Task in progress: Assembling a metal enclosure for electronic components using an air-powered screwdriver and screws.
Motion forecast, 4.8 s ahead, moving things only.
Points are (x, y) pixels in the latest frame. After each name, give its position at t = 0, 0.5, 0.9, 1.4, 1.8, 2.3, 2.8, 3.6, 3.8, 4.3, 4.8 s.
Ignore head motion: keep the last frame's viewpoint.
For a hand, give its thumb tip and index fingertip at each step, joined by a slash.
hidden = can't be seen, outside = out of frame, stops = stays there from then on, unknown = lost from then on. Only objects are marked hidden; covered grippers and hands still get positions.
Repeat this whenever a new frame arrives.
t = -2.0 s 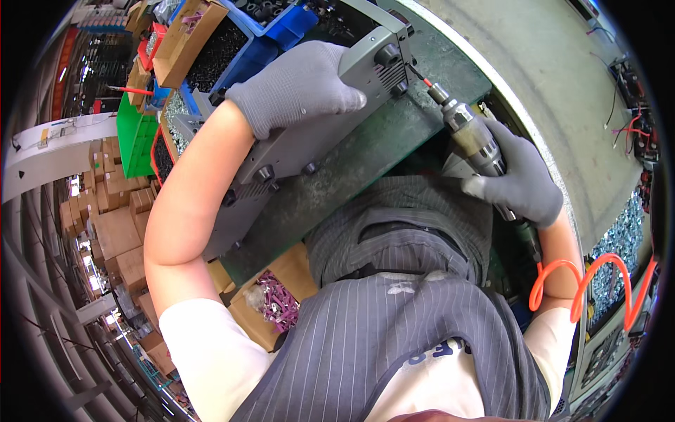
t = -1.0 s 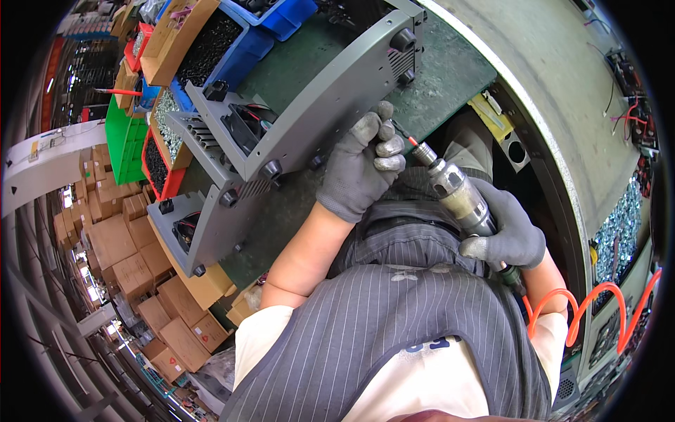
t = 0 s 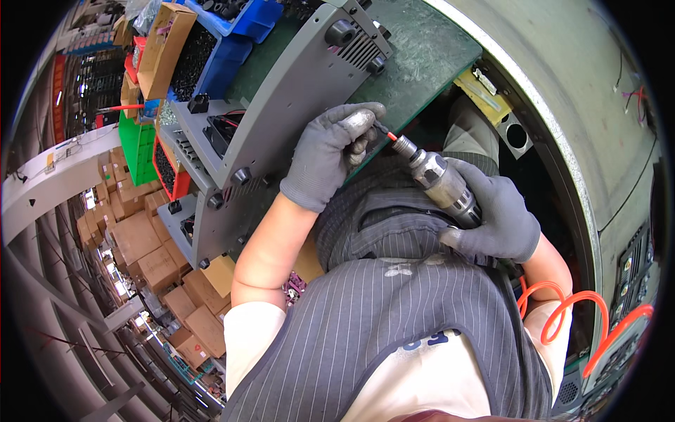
air-powered screwdriver: (448, 192) (470, 133) (463, 126) (462, 124) (456, 170) (428, 211) (366, 246) (350, 255) (347, 251) (351, 247) (344, 229)
gray metal enclosure: (280, 100) (280, 100) (314, 83) (315, 101) (343, 60) (302, 89) stops
left hand: (363, 118)/(379, 113) (334, 126)/(292, 46) (317, 98)/(315, 84) (320, 93)/(314, 80) (342, 11)/(311, 5) (303, 176)/(327, 169) (256, 192)/(269, 227) (266, 197)/(290, 220) (250, 192)/(289, 188) (256, 192)/(298, 189) (261, 253)/(257, 232)
right hand: (449, 241)/(448, 164) (465, 171)/(461, 119) (459, 158)/(451, 116) (458, 164)/(459, 115) (448, 206)/(449, 158) (425, 259)/(418, 196) (372, 299)/(363, 231) (352, 297)/(342, 240) (356, 298)/(342, 240) (357, 293)/(347, 235) (342, 269)/(335, 211)

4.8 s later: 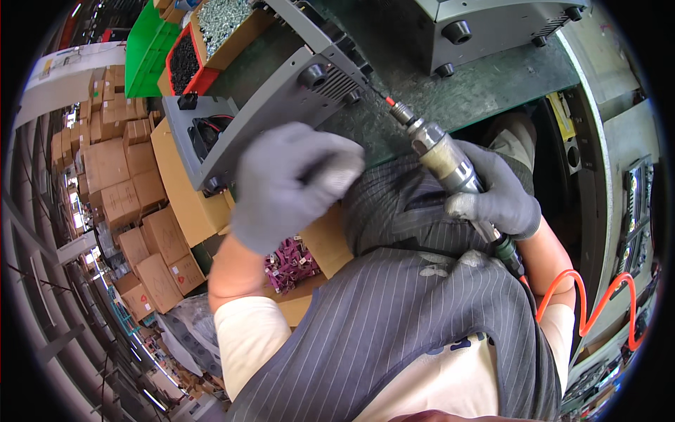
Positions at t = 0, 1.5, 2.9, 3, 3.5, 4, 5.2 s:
air-powered screwdriver: (451, 171) (490, 179) (483, 208) (485, 209) (480, 198) (485, 196) (489, 159)
gray metal enclosure: (264, 111) (264, 111) (264, 111) (264, 111) (264, 111) (264, 111) (342, 90)
left hand: (351, 167)/(346, 140) (390, 125)/(414, 122) (399, 93)/(398, 117) (410, 102)/(400, 123) (373, 78)/(404, 106) (376, 74)/(416, 96) (358, 29)/(321, 58)
right hand: (445, 213)/(434, 151) (485, 228)/(475, 158) (489, 261)/(465, 191) (494, 260)/(465, 193) (487, 258)/(458, 185) (493, 253)/(464, 180) (502, 201)/(463, 137)

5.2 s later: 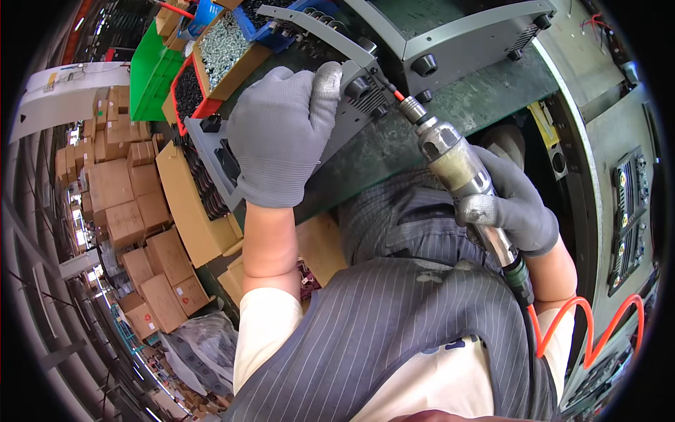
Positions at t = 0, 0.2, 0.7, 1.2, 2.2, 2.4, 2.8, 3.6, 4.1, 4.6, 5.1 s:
air-powered screwdriver: (462, 177) (461, 176) (477, 194) (459, 204) (451, 168) (451, 172) (448, 175) (465, 184) (528, 202) (580, 213) (588, 175)
gray metal enclosure: (466, 37) (466, 37) (466, 37) (466, 37) (466, 37) (466, 37) (466, 37) (466, 37) (466, 37) (487, 27) hidden
gray metal enclosure: (332, 121) (336, 120) (299, 133) (299, 133) (319, 112) (327, 121) (332, 128) (303, 140) stops
left hand: (339, 70)/(310, 95) (338, 72)/(310, 97) (379, 142)/(401, 130) (367, 125)/(388, 123) (328, 127)/(315, 85) (328, 141)/(326, 126) (329, 154)/(328, 141) (159, 75)/(171, 79) (170, 66)/(165, 59) (395, 46)/(403, 27) unknown
right hand: (472, 215)/(440, 159) (461, 215)/(439, 155) (481, 247)/(465, 178) (465, 250)/(444, 193) (443, 208)/(444, 134) (444, 209)/(443, 137) (444, 212)/(450, 143) (468, 225)/(466, 157) (521, 238)/(528, 177) (569, 188)/(563, 191) (574, 104)/(585, 65)

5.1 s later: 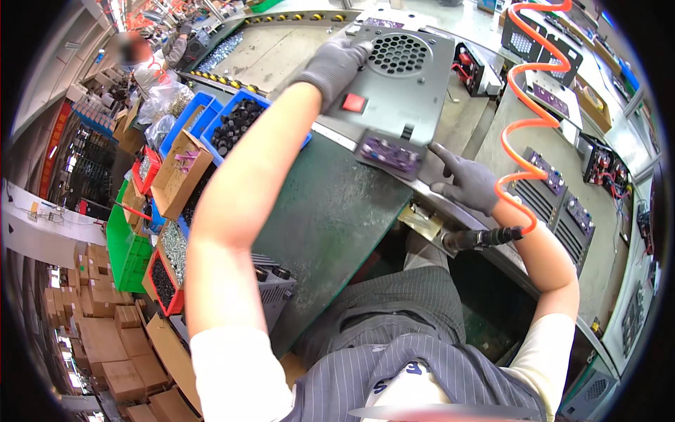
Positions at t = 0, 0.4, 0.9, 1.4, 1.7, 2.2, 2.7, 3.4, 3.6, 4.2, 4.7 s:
gray metal enclosure: (395, 95) (390, 77) (392, 69) stops
gray metal enclosure: (269, 290) (269, 290) (261, 312) (244, 287) (240, 195) (274, 5) (305, 33) (305, 33) (305, 33) (305, 33) hidden
pink-sleeved metal strap: hidden hidden hidden hidden hidden hidden hidden hidden hidden (228, 203) (236, 168)
pink-sleeved metal strap: hidden hidden hidden hidden hidden hidden hidden hidden hidden (226, 216) (236, 175)
left hand: (373, 41)/(362, 46) (185, 223)/(181, 199) (184, 343)/(207, 320) (176, 314)/(193, 280) (143, 196)/(168, 173) outside (268, 49)/(281, 48) (367, 264)/(370, 248) (332, 281)/(330, 268) (205, 224)/(204, 197) (218, 176)/(218, 166)
right hand: (437, 190)/(436, 144) (411, 153)/(429, 138) (454, 137)/(461, 126) (568, 151)/(563, 142) (599, 178)/(588, 184) (609, 244)/(608, 241) (599, 285)/(600, 304) (594, 267)/(602, 265) (584, 240)/(589, 224) (585, 232)/(587, 216) (596, 241)/(598, 227)

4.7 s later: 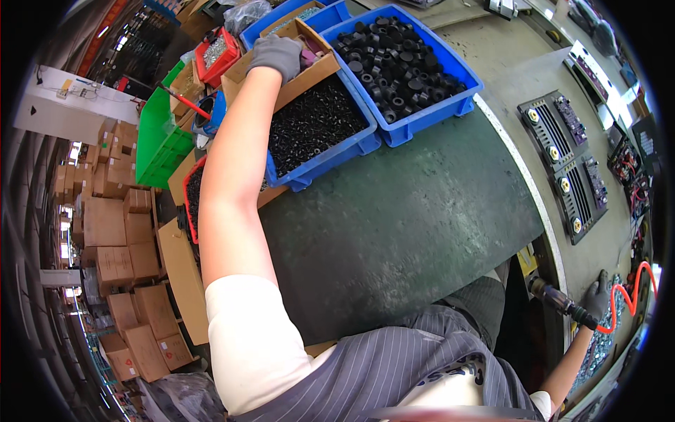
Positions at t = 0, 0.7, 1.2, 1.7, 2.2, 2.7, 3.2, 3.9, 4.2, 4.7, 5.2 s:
pink-sleeved metal strap: (308, 56) (407, 121) (312, 109) (315, 74) (433, 101) (446, 102) (516, 109) (527, 106) stops
pink-sleeved metal strap: (306, 61) (397, 145) (402, 103) stops
left hand: (290, 56)/(292, 51) (401, 122)/(401, 128) (320, 87)/(324, 97) (309, 51)/(319, 53) (425, 83)/(433, 82) (443, 87)/(452, 86) (518, 104)/(523, 105) (527, 110)/(525, 105) (527, 108)/(523, 106) (528, 109)/(523, 104) (535, 101)/(535, 96)
right hand: (598, 281)/(604, 270) (595, 289)/(600, 283) (586, 298)/(596, 300) (580, 314)/(588, 313) (576, 311)/(584, 308) (598, 329)/(598, 321) (616, 248)/(616, 229) (546, 132)/(539, 120) (545, 127)/(536, 116) (529, 135)/(523, 124) (523, 127)/(530, 128)

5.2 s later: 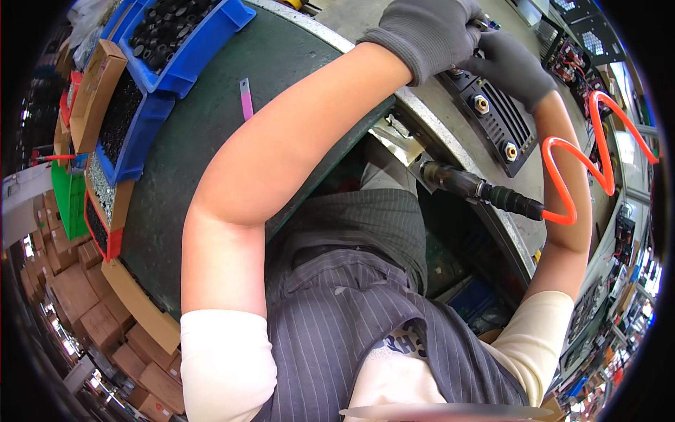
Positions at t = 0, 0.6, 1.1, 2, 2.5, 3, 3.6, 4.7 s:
pink-sleeved metal strap: (247, 103) (247, 103) (243, 116) hidden hidden hidden (519, 126) (417, 11)
left hand: (480, 28)/(478, 19) (279, 12)/outside (260, 105)/(240, 89) (521, 138)/(527, 128) (529, 136)/(530, 121) (532, 137)/(529, 122) (500, 126)/(503, 102) (348, 81)/(353, 37)
right hand: (459, 58)/(469, 56) (459, 50)/(473, 50) (531, 95)/(519, 76) (532, 167)/(532, 149) (515, 161)/(521, 151) (527, 148)/(535, 148) (532, 146)/(538, 149) (493, 91)/(485, 62)

